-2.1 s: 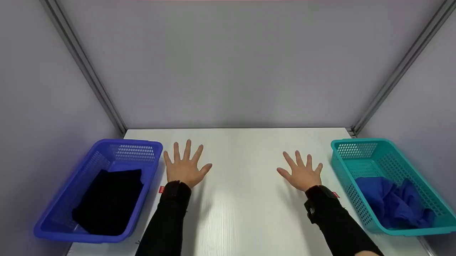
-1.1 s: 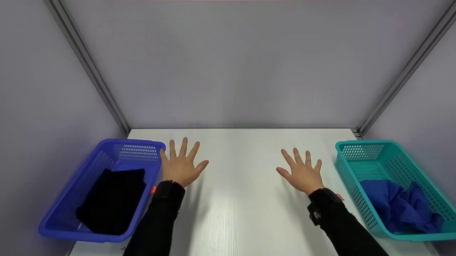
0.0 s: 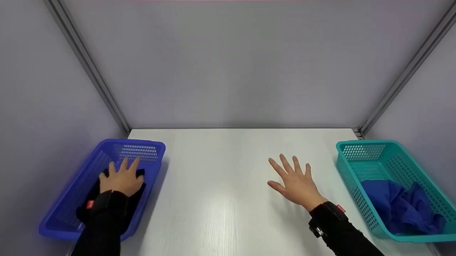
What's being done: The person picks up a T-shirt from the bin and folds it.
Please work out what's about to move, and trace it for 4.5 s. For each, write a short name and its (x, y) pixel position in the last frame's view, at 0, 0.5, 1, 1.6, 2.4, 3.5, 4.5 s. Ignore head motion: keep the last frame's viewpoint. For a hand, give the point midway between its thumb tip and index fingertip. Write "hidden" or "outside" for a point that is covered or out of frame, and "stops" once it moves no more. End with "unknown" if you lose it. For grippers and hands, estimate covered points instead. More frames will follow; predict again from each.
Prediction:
black T-shirt: (118, 201) (119, 195) (126, 197) (149, 128) (186, 165) (240, 198) (240, 198)
left hand: (140, 168) (131, 201) (123, 178) (123, 106) (227, 139) (248, 182) (232, 180)
right hand: (269, 172) (272, 176) (268, 178) (254, 182) (251, 164) (269, 185) (287, 179)

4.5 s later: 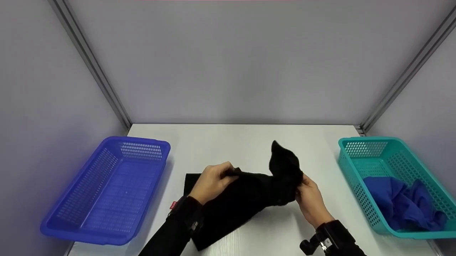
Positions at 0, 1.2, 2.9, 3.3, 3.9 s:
black T-shirt: (244, 196) (244, 187) (247, 170) (231, 151) (252, 183)
left hand: (235, 177) (222, 154) unknown
right hand: (289, 176) (305, 177) (279, 138) (282, 147) (290, 169)

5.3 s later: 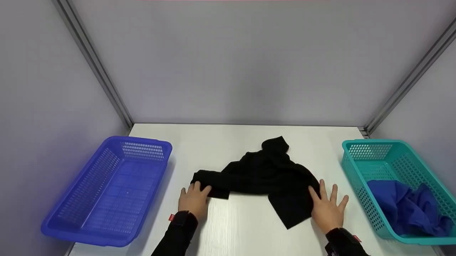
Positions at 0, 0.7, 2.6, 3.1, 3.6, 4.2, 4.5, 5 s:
black T-shirt: (267, 179) (260, 176) (267, 184) (259, 187) (258, 186) (253, 193) stops
left hand: (207, 194) (195, 181) (232, 204) (209, 195) (203, 184) (194, 174) (208, 187) unknown
right hand: (310, 197) (310, 192) (316, 206) (316, 206) (316, 207) (309, 219) (306, 220) (304, 218)

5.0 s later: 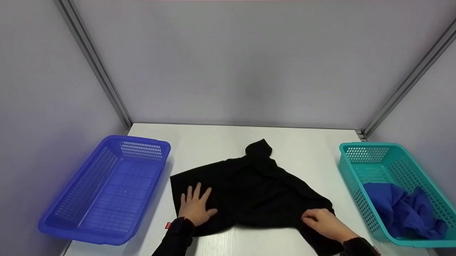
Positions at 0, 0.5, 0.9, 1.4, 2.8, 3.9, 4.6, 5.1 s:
black T-shirt: (251, 196) (249, 195) (248, 196) (247, 197) (244, 197) (250, 180) stops
right hand: (300, 220) (283, 194) (284, 184) (307, 176) unknown

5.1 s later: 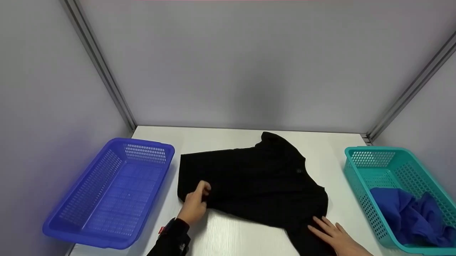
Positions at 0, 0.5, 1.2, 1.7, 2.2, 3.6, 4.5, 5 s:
black T-shirt: (254, 183) (253, 185) (253, 185) (255, 184) (266, 181) (263, 192) stops
left hand: (205, 197) (210, 206) (196, 198) (202, 201) (209, 195) (197, 203) (194, 190) (191, 189)
right hand: (311, 240) (317, 224) (319, 208) (313, 211) (322, 208) (337, 197) (324, 181) (321, 182)

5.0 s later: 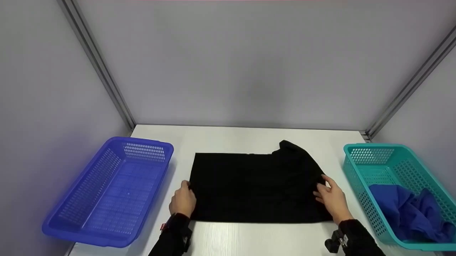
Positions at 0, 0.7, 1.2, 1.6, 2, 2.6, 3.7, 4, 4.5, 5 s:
black T-shirt: (261, 187) (261, 187) (261, 190) (261, 192) (261, 194) (258, 205) (256, 207) (255, 211) stops
left hand: (190, 187) (213, 207) (212, 209) (211, 211) (208, 200) (205, 205) (199, 190) (200, 196) stops
right hand: (320, 180) (305, 205) (301, 198) (300, 197) (301, 198) (302, 199) (294, 185) (291, 187) (291, 198) (291, 192)

